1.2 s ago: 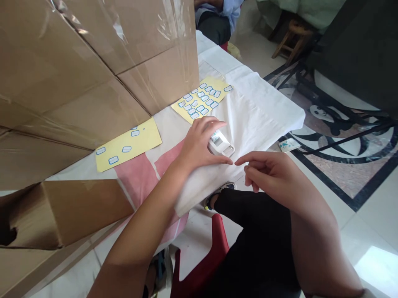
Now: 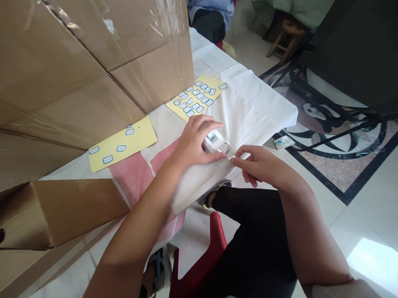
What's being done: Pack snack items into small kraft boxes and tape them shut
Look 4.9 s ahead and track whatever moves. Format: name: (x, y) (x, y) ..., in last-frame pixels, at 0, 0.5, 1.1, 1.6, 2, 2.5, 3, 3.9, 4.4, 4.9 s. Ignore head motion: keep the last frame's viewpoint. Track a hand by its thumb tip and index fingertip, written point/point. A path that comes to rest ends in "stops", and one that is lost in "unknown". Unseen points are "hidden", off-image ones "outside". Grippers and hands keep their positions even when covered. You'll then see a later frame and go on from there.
kraft box with taped flaps: (55, 230) (55, 230) (55, 230) (55, 230) (55, 230) (55, 230) (55, 230) (55, 219) (67, 214) (69, 213)
strip of clear tape: hidden (227, 152) (226, 153) (224, 151) (226, 152) (225, 171) hidden hidden outside outside
left hand: (229, 157)/(225, 128) (225, 159)/(225, 130) (225, 159)/(224, 130) (225, 158)/(224, 130) (224, 158)/(224, 130) (216, 155)/(221, 113) unknown
right hand: (230, 163)/(238, 166) (226, 154)/(228, 160) (226, 149)/(228, 159) (223, 152)/(223, 159) (226, 155)/(230, 161) (231, 183)/(226, 172) unknown

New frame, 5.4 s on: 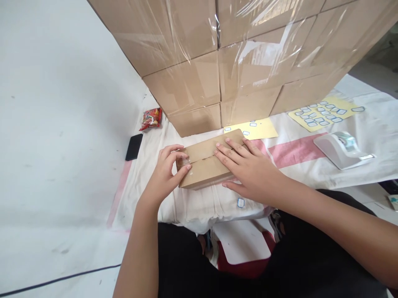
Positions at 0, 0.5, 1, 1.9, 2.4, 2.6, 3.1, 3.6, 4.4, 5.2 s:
kraft box with taped flaps: (210, 160) (211, 159) (211, 161) (208, 165) (208, 167) (208, 167) (209, 166) (208, 166) (208, 165) (198, 167)
small blue-bordered label sticker: hidden hidden hidden hidden hidden hidden hidden (313, 112) (329, 106) (287, 150)
left hand: (188, 165)/(188, 159) (189, 157)/(184, 150) (196, 174)/(182, 147) (193, 163)/(183, 148) (193, 165)/(183, 151) (193, 165)/(184, 151) (192, 165)/(183, 152) (192, 165)/(183, 151) (192, 166)/(184, 151) (189, 162)/(183, 149)
right hand: (222, 180)/(214, 154) (222, 184)/(214, 155) (223, 180)/(214, 156) (290, 117)/(282, 117) (313, 124)/(300, 121) (311, 127)/(297, 122) (304, 131)/(294, 124) unknown

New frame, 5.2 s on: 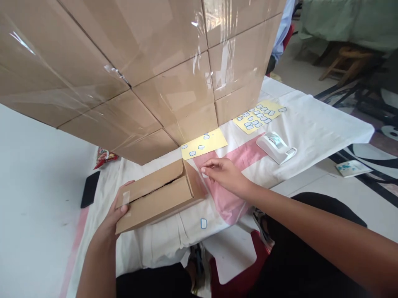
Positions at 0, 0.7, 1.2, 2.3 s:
small blue-bordered label sticker: (205, 174) (198, 178) (200, 180) (194, 180)
right hand: (200, 170)/(201, 171) (201, 180)/(195, 173) (200, 178)/(198, 177) (200, 193)/(194, 192)

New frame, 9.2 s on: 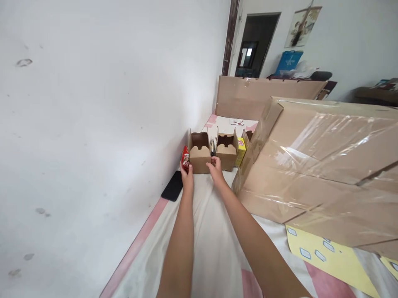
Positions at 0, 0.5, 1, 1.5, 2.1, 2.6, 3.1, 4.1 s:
red snack packet: (185, 158) (134, 181) (256, 273) outside outside outside outside outside
kraft box with notched flaps: (200, 153) (183, 184) outside hidden outside outside outside outside
left hand: (189, 164)/(183, 160) (142, 186)/(147, 179) (286, 291)/(276, 282) outside/(269, 291) outside outside outside outside
right hand: (207, 163)/(210, 158) (176, 247)/(171, 237) outside unknown

